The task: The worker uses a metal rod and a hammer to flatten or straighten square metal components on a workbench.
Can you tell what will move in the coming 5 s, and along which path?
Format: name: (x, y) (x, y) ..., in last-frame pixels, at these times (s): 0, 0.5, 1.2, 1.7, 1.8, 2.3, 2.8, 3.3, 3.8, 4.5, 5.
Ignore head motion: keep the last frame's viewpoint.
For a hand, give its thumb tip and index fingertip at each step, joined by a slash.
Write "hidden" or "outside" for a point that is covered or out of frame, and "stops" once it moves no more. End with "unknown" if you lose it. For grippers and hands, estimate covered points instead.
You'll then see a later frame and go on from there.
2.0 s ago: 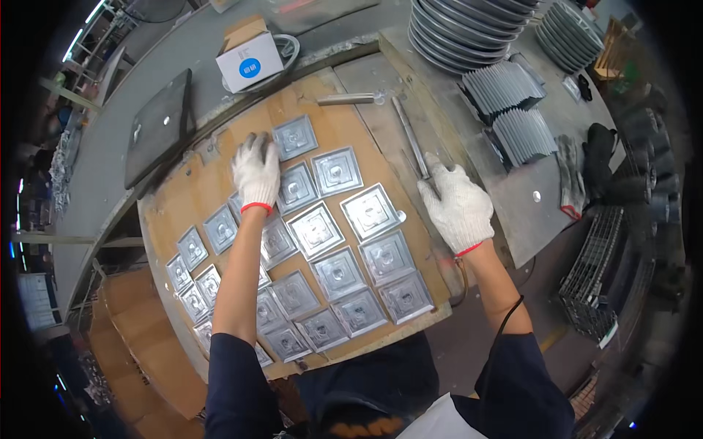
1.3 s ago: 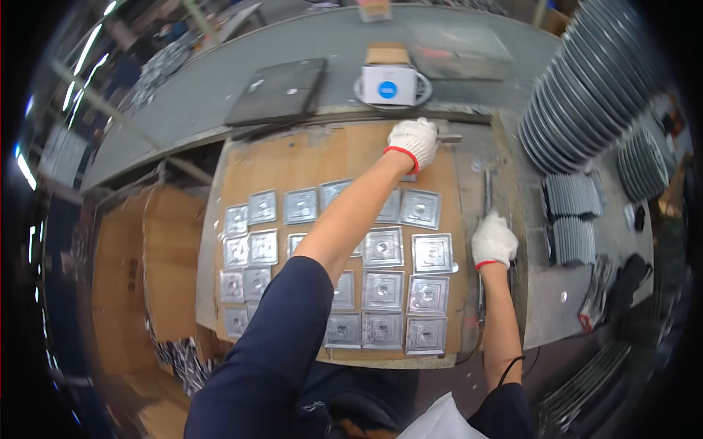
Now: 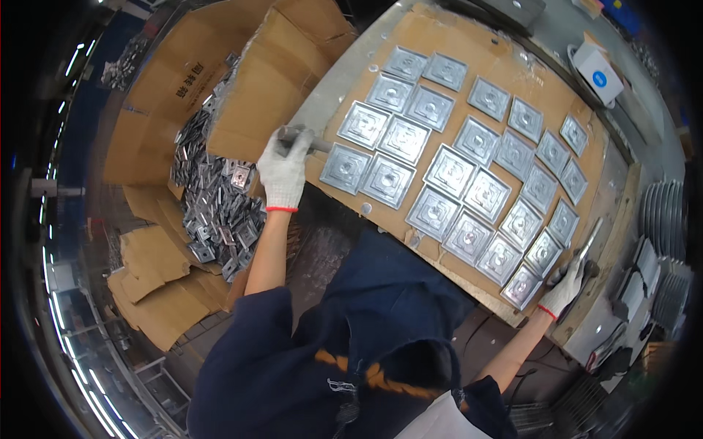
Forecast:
short steel punch: (305, 139) (325, 158) (328, 155) (337, 156) (336, 157) (332, 164) (324, 154) (314, 150) (349, 165) (379, 171) (379, 174)
long steel rod: (588, 246) (586, 245) (578, 239) (414, 191) (402, 185) (345, 171) (393, 182) (372, 197) (422, 185) (441, 198) (403, 181)
left hand: (312, 133)/(306, 128) (342, 155)/(329, 150) (344, 162)/(336, 154) (350, 164)/(343, 154) (349, 167)/(342, 155) (350, 170)/(343, 157) (339, 161)/(329, 151) (326, 152)/(319, 142) (370, 166)/(359, 160) (391, 179)/(382, 166) (394, 180)/(383, 165)
right hand: (578, 258)/(577, 252) (578, 255)/(574, 253) (561, 257)/(564, 248) (423, 225)/(426, 214) (412, 220)/(418, 207) (366, 197)/(383, 185) (392, 226)/(412, 218) (380, 226)/(396, 224) (423, 213)/(432, 217) (445, 229)/(453, 228) (416, 220)/(438, 218)

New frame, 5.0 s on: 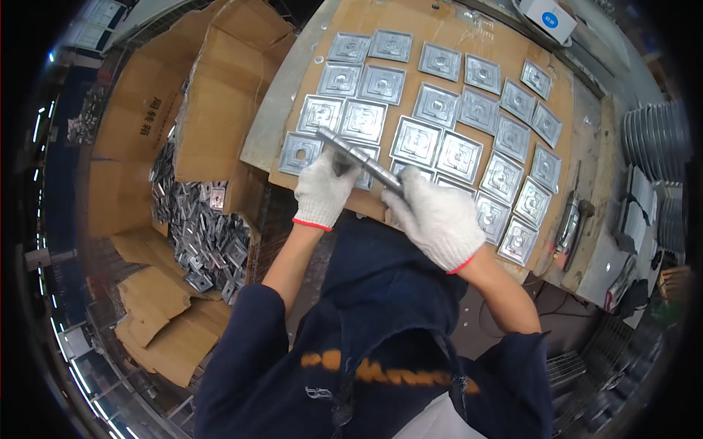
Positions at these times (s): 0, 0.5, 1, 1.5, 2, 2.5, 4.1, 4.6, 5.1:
short steel punch: (342, 161) (322, 158) (378, 172) (393, 185) (394, 186) (391, 189) (441, 203) (418, 210) (459, 207)
long steel rod: (365, 162) (395, 206) (453, 190) (458, 205) (419, 191) (440, 223) (503, 218) (496, 223) (511, 255)
left hand: (359, 164)/(345, 153) (344, 158)/(332, 150) (399, 178)/(390, 170) (408, 190)/(401, 171) (409, 193)/(405, 175) (408, 195)/(401, 172) (451, 217)/(450, 195) (420, 223)/(439, 181) (465, 221)/(465, 192)
right hand: (387, 198)/(410, 191) (406, 236)/(422, 233) (453, 226)/(460, 222) (461, 236)/(467, 239) (431, 229)/(454, 222) (444, 252)/(461, 254) (498, 267)/(506, 254) (492, 262)/(503, 260) (496, 284)/(497, 286)

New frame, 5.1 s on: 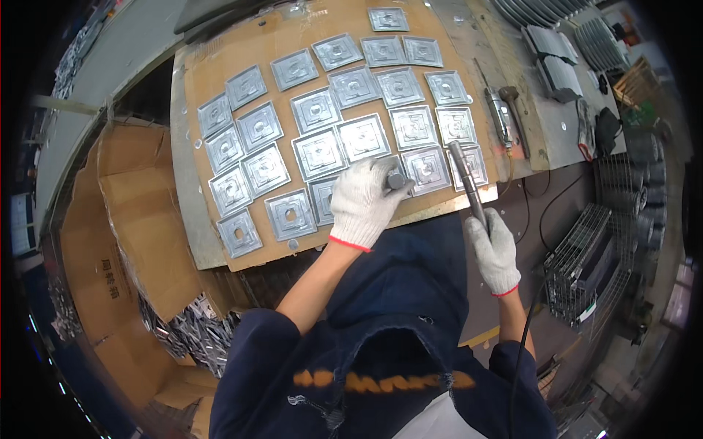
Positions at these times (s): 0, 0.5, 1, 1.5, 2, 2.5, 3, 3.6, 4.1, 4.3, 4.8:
short steel punch: (394, 181) (366, 183) (368, 206) (348, 192) (404, 161) (423, 169) (423, 166) (427, 167) (408, 163) (423, 189) (408, 148)
long steel rod: (468, 187) (418, 207) (383, 174) (408, 224) (465, 185) (467, 192) (479, 164) (490, 160) (453, 185) (432, 175) (464, 237)
square metal plate: (381, 179) (381, 188) (371, 189) (371, 186) (362, 182) stops
square metal plate: (425, 170) (425, 170) (425, 170) (425, 170) (425, 170) (425, 170) (425, 170) (425, 170) (419, 173) (436, 192) (439, 192)
left hand: (407, 188)/(390, 165) (384, 190)/(372, 174) (377, 204)/(375, 189) (366, 190)/(353, 174) (423, 170)/(410, 154) (434, 178)/(427, 158) (429, 179)/(421, 163) (440, 175)/(424, 160) (409, 177)/(409, 162) (424, 187)/(433, 170) (431, 162)/(418, 143)
right hand: (471, 221)/(475, 219) (429, 236)/(442, 233) (404, 204)/(420, 204) (426, 249)/(435, 241) (471, 214)/(467, 217) (471, 219)/(468, 224) (487, 207)/(485, 207) (491, 204)/(496, 197) (456, 217)/(466, 214) (445, 199)/(458, 198) (473, 253)/(477, 251)

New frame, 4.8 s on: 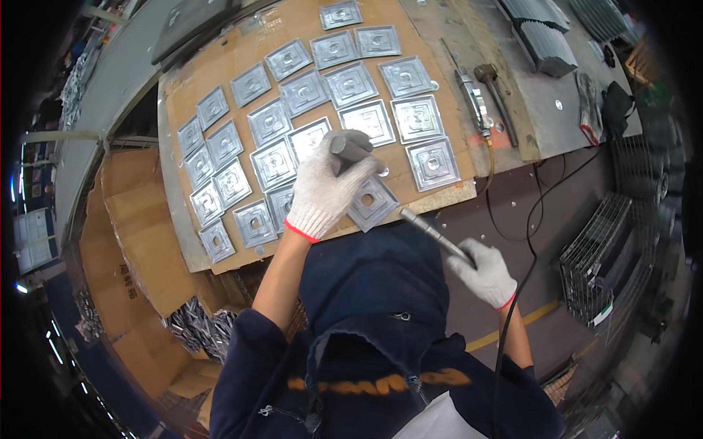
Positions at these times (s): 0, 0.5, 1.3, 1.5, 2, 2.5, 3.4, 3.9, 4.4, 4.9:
short steel punch: (348, 150) (425, 141) (437, 154) (440, 154) (445, 159) (444, 158) (444, 155) (422, 165) (403, 85) (418, 100)
long steel rod: (438, 238) (420, 245) (414, 237) (411, 220) (467, 213) (490, 156) (473, 193) (449, 164) (470, 124) (463, 131)
square metal plate: (433, 164) (433, 164) (433, 164) (433, 164) (433, 164) (433, 164) (446, 168) (432, 179) stops
left hand: (373, 162)/(361, 142) (440, 158)/(426, 140) (443, 175)/(440, 147) (452, 173)/(447, 139) (446, 176)/(440, 156) (444, 174)/(437, 157) (447, 170)/(439, 148) (423, 172)/(434, 157) (424, 93)/(404, 85) (433, 113)/(416, 93)
right hand: (446, 258)/(456, 253) (433, 265)/(443, 260) (426, 257)/(435, 251) (421, 244)/(431, 240) (472, 246)/(479, 236) (494, 192)/(504, 188) (476, 220)/(488, 220) (456, 196)/(467, 194) (472, 158)/(480, 161) (465, 156)/(475, 155)

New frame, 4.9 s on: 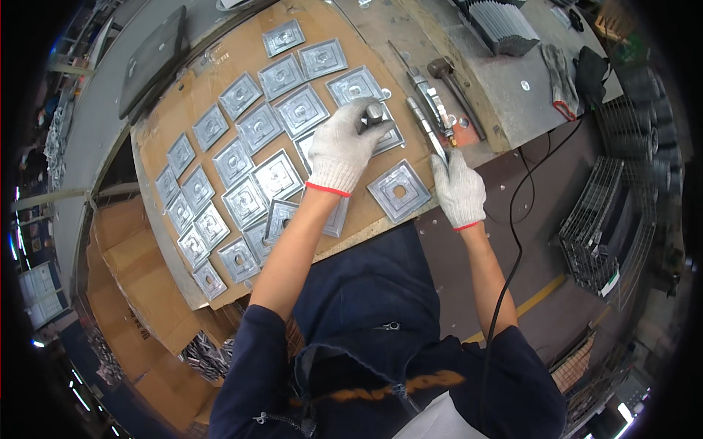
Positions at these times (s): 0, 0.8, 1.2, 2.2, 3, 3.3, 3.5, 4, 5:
short steel punch: (373, 114) (379, 115) (382, 112) (368, 110) (313, 110) (299, 132) (309, 135) (321, 130) (321, 134)
long steel rod: (429, 134) (428, 101) (411, 137) (429, 137) (431, 120) (432, 119) (429, 122) (435, 117) (366, 81)
square metal plate: (381, 133) (381, 133) (381, 133) (388, 136) (388, 147) stops
left hand: (390, 125)/(371, 106) (393, 128)/(375, 116) (396, 127)/(376, 118) (384, 125)/(373, 103) (336, 122)/(322, 107) (319, 137)/(307, 129) (326, 139)/(312, 131) (339, 144)/(323, 134) (337, 148)/(320, 138)
right hand: (434, 159)/(447, 155) (438, 142)/(447, 136) (415, 146)/(430, 131) (432, 176)/(446, 169) (436, 154)/(447, 150) (434, 149)/(444, 147) (434, 149)/(445, 145) (438, 144)/(446, 142) (389, 148)/(402, 134)

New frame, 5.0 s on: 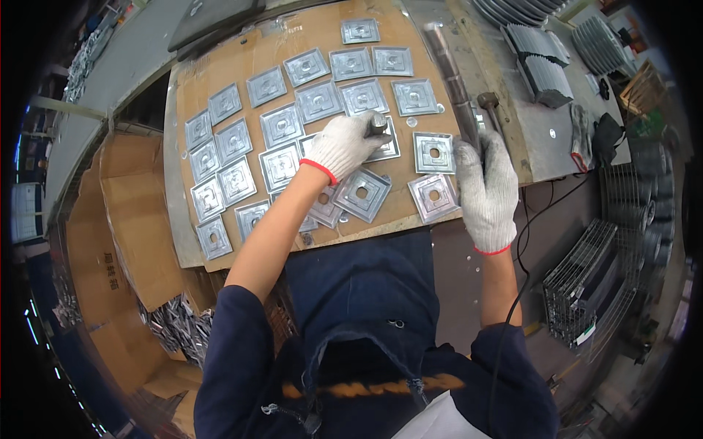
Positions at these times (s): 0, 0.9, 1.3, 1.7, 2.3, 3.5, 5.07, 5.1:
short steel punch: (378, 124) (389, 124) (336, 107) (309, 134) (323, 137) (338, 122) (273, 156) (273, 156)
long steel rod: (455, 88) (430, 167) (461, 141) (430, 157) (394, 149) (400, 160) (332, 167) (318, 159)
square metal plate: (378, 139) (403, 147) (394, 142) stops
square metal plate: (309, 148) (309, 148) (309, 148) (309, 148) (309, 148) (354, 144) (347, 151) (347, 151)
left hand: (390, 141)/(374, 128) (404, 137)/(391, 128) (358, 119)/(347, 116) (330, 142)/(315, 139) (337, 149)/(324, 140) (353, 140)/(346, 120) (290, 160)/(281, 156) (290, 161)/(280, 157)
right hand: (460, 145)/(467, 140) (438, 194)/(452, 191) (461, 174)/(467, 174) (436, 188)/(442, 183) (405, 179)/(415, 177) (407, 190)/(422, 192) (358, 201)/(380, 190) (345, 195)/(366, 183)

